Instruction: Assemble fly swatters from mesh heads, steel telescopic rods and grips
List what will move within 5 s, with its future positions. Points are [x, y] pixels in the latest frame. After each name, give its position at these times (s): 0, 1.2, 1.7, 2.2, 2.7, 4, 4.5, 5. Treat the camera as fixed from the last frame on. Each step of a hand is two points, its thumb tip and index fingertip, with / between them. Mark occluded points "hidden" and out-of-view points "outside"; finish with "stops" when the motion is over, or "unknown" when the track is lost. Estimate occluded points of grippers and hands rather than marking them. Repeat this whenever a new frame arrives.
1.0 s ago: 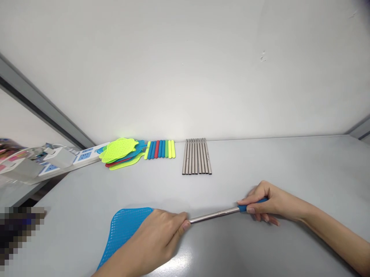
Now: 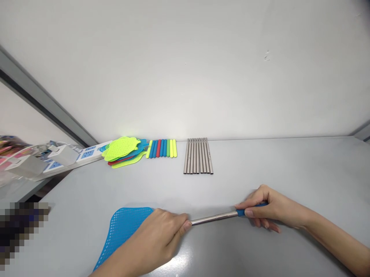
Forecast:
blue fly swatter with steel rod: [195, 222] [190, 208] [190, 211] [190, 212] [192, 212] [193, 224] stops
left hand: [191, 226]/[181, 241] [183, 213]/[174, 221] [184, 215]/[170, 226] [185, 217]/[171, 227] [185, 216]/[177, 227] [188, 227]/[181, 243] unknown
right hand: [245, 214]/[234, 212] [249, 204]/[236, 202] [248, 207]/[236, 207] [248, 206]/[237, 207] [249, 207]/[239, 209] [244, 220]/[242, 230] [243, 221]/[236, 226] [244, 222]/[231, 219]

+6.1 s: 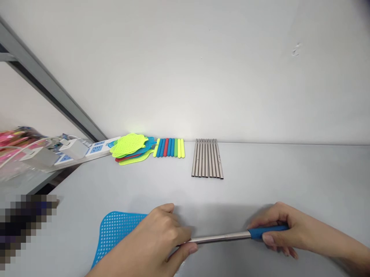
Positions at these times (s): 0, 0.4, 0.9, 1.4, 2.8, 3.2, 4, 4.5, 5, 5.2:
blue fly swatter with steel rod: [200, 240] [200, 237] [200, 232] [199, 224] [199, 221] [199, 218] [198, 214] [199, 214] [200, 213] [209, 207]
left hand: [191, 247]/[180, 261] [193, 243]/[183, 256] [193, 235]/[186, 248] [172, 220]/[196, 220] [193, 233]/[200, 221] [194, 233]/[204, 214] [195, 202]/[199, 181] [195, 202]/[199, 181] [196, 209]/[202, 192] [194, 212]/[200, 197]
right hand: [262, 241]/[249, 240] [259, 236]/[247, 235] [258, 232]/[244, 228] [257, 228]/[242, 222] [259, 225]/[242, 218] [258, 222]/[241, 218] [256, 219]/[243, 221] [256, 220]/[245, 225] [259, 221]/[243, 216] [267, 214]/[250, 207]

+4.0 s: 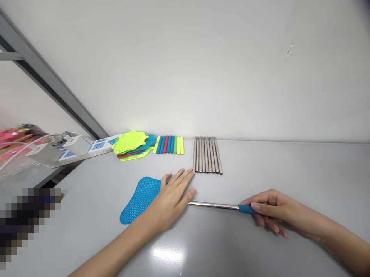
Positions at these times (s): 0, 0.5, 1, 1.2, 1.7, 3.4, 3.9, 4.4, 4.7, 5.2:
blue fly swatter with steel rod: [197, 203] [198, 203] [199, 203] [207, 197] [214, 201] [213, 226] [209, 226] [209, 225] [206, 215] [204, 209]
left hand: [194, 192]/[198, 174] [194, 192]/[198, 174] [195, 198]/[200, 184] [193, 201]/[199, 188] [193, 203]/[194, 203] unknown
right hand: [251, 207]/[239, 210] [251, 207]/[241, 213] [253, 208]/[239, 205] [261, 203]/[246, 198] [271, 196]/[259, 198] [261, 198]/[250, 198] [255, 201]/[244, 201] [253, 201]/[243, 202] [253, 200]/[256, 218] [264, 195]/[249, 206]

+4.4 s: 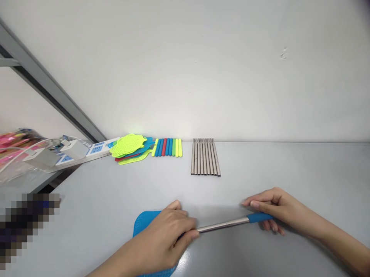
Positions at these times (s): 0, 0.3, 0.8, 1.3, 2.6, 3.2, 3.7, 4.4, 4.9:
blue fly swatter with steel rod: [206, 229] [204, 219] [202, 213] [201, 212] [201, 218] [200, 221] [200, 224] [200, 229] [199, 234]
left hand: [198, 232]/[188, 246] [195, 223]/[182, 234] [192, 215]/[180, 225] [190, 214]/[179, 225] [192, 222]/[182, 231] [191, 223]/[181, 234] [192, 228]/[181, 237] [198, 233]/[186, 245] [200, 237]/[189, 248]
right hand: [250, 204]/[240, 205] [250, 203]/[253, 221] [261, 198]/[246, 209] [260, 203]/[241, 209] [253, 218]/[237, 211] [251, 221]/[236, 212] [250, 226]/[235, 216] [246, 228]/[232, 222] [244, 233]/[240, 245]

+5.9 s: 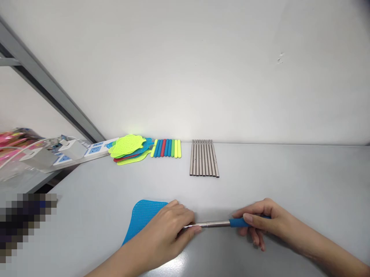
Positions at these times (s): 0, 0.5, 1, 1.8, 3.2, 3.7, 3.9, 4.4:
blue fly swatter with steel rod: [197, 225] [196, 218] [196, 217] [196, 214] [196, 207] [194, 225] [192, 219] [192, 219]
left hand: [199, 228]/[189, 238] [197, 224]/[204, 223] [196, 223]/[206, 220] [196, 223]/[206, 215] [216, 272]/[235, 269] [185, 211]/[207, 212] [185, 203]/[205, 215] [195, 207]/[195, 230]
right hand: [243, 217]/[231, 221] [244, 212]/[231, 216] [247, 209]/[233, 214] [249, 209]/[234, 210] [254, 212]/[241, 206] [254, 221]/[239, 218] stops

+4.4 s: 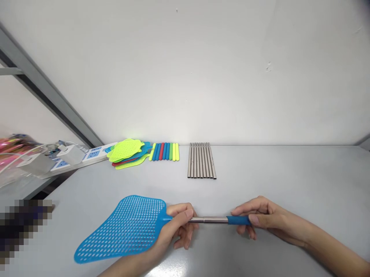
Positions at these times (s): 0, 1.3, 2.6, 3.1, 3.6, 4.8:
blue fly swatter with steel rod: [190, 219] [185, 234] [183, 228] [191, 195] [192, 197] [191, 208]
left hand: [193, 207]/[193, 230] [201, 221]/[178, 255] [193, 209]/[190, 250] [173, 187]/[185, 183] [173, 186]/[176, 179] [173, 196]/[173, 186]
right hand: [249, 219]/[233, 215] [241, 237]/[233, 255] [235, 237]/[219, 238] [237, 221]/[222, 210] [234, 221]/[222, 208] [238, 222]/[237, 229]

